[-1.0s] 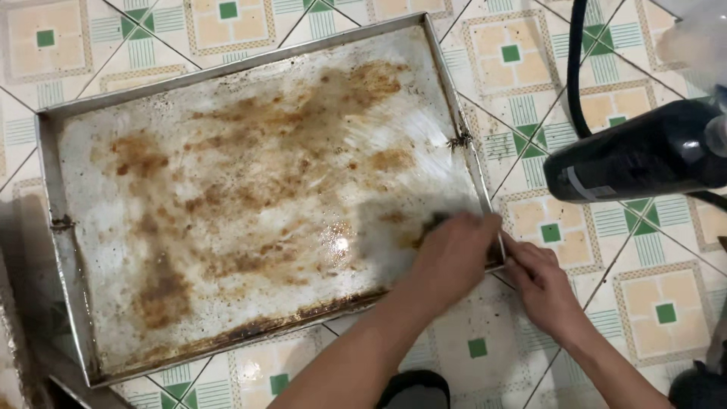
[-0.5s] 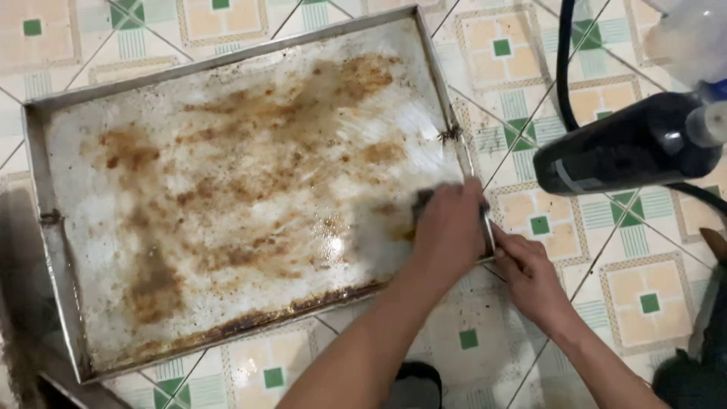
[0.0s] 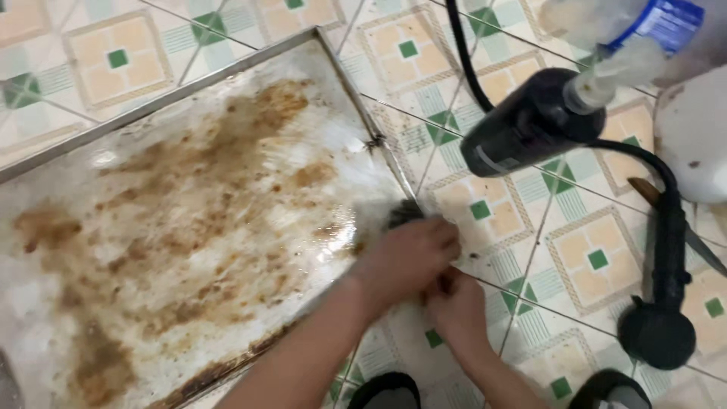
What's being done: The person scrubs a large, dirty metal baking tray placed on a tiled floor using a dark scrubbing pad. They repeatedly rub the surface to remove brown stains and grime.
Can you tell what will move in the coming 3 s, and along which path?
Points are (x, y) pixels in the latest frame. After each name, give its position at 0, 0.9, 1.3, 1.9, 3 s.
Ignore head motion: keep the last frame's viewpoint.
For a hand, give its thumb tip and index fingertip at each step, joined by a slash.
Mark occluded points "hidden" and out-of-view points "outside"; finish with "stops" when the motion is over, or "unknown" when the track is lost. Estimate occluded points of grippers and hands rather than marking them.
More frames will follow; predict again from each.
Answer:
dark scrubbing pad: (406, 218) (363, 278) (359, 280) (413, 243) (371, 262)
left hand: (429, 249)/(444, 244) (402, 303)/(409, 294) (411, 303)/(409, 302) (449, 271)/(457, 269) (402, 298)/(408, 278)
right hand: (432, 267)/(426, 287) (416, 210)/(432, 219) (414, 209)/(438, 214) (414, 209)/(440, 214) (419, 196)/(433, 215)

